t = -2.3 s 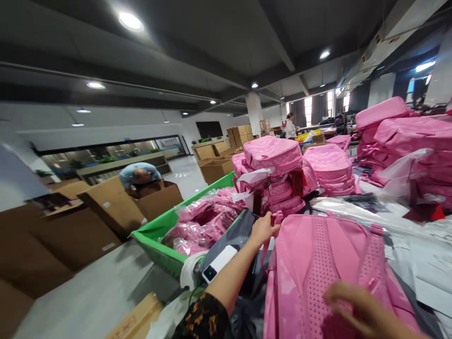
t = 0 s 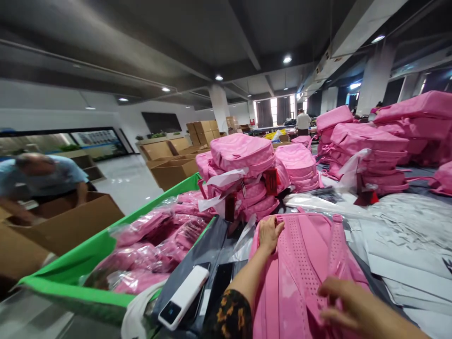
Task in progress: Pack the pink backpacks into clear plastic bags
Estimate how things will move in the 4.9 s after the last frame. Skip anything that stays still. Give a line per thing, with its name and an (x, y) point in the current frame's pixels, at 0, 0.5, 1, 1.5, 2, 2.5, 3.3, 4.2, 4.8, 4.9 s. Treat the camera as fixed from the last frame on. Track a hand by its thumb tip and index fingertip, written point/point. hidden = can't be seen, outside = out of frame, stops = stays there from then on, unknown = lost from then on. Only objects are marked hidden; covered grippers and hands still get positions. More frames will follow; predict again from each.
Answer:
pink camouflage backpack: (309, 281) (309, 271) (308, 271) (318, 301) (312, 286) (307, 276) (312, 285) (312, 273) stops
left hand: (283, 222)/(280, 222) (336, 241)/(339, 237) unknown
right hand: (320, 295)/(321, 292) (336, 217)/(342, 215) (371, 226)/(375, 223) (326, 185)/(335, 190) (290, 211)/(295, 208) (298, 222)/(296, 215) (302, 225)/(305, 226) (316, 222)/(311, 218) (304, 268)/(296, 258) (305, 264)/(296, 254)

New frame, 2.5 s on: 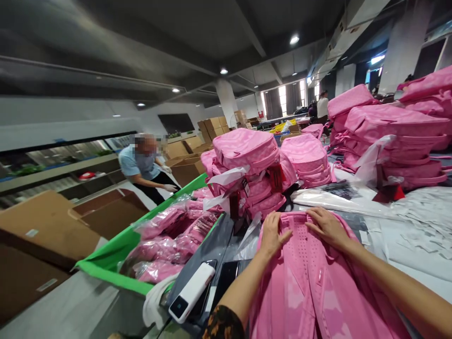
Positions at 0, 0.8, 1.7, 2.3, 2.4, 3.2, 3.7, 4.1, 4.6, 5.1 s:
pink camouflage backpack: (312, 281) (319, 288) (320, 276) (318, 281) (319, 281) (319, 281) (317, 284) (315, 282) (317, 301) (320, 297)
left hand: (289, 230)/(284, 214) (309, 235)/(299, 220) (316, 242)/(309, 225) (323, 282)/(327, 283) outside/(340, 338) (348, 326)/(349, 301) (351, 327)/(355, 306) (354, 334)/(359, 312) outside (321, 263)/(320, 245)
right hand: (303, 222)/(301, 214) (310, 224)/(313, 224) (325, 221)/(320, 216) (309, 271)/(301, 260) (310, 267)/(302, 255) outside outside outside outside (331, 312)/(317, 284)

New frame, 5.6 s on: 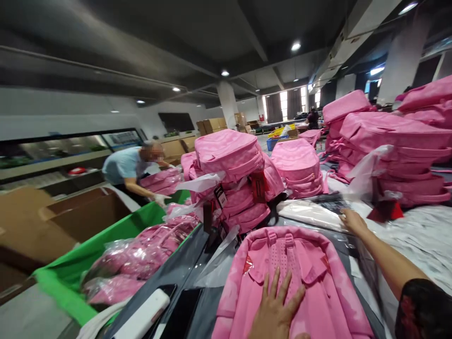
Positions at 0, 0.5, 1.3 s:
clear plastic bag: (314, 212) (318, 215) (325, 214)
right hand: (339, 215)/(337, 212) (329, 216)/(331, 219) (327, 189)/(327, 192)

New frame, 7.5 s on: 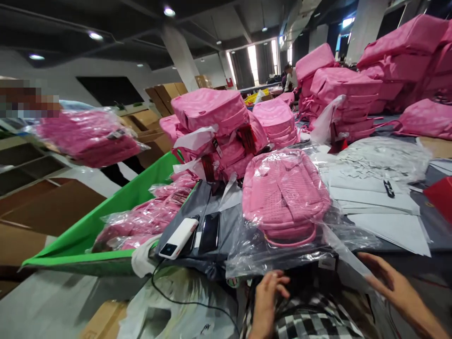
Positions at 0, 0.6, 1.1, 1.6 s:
hang tags with white tissue wrap: (353, 262) (345, 284) (346, 271) (348, 289)
left hand: (272, 270)/(281, 271) (331, 260)/(326, 251) (335, 281)/(338, 280) (347, 286)/(338, 282)
right hand: (359, 268)/(356, 254) (351, 283)/(334, 277) (352, 286)/(346, 286) (373, 277)/(362, 259)

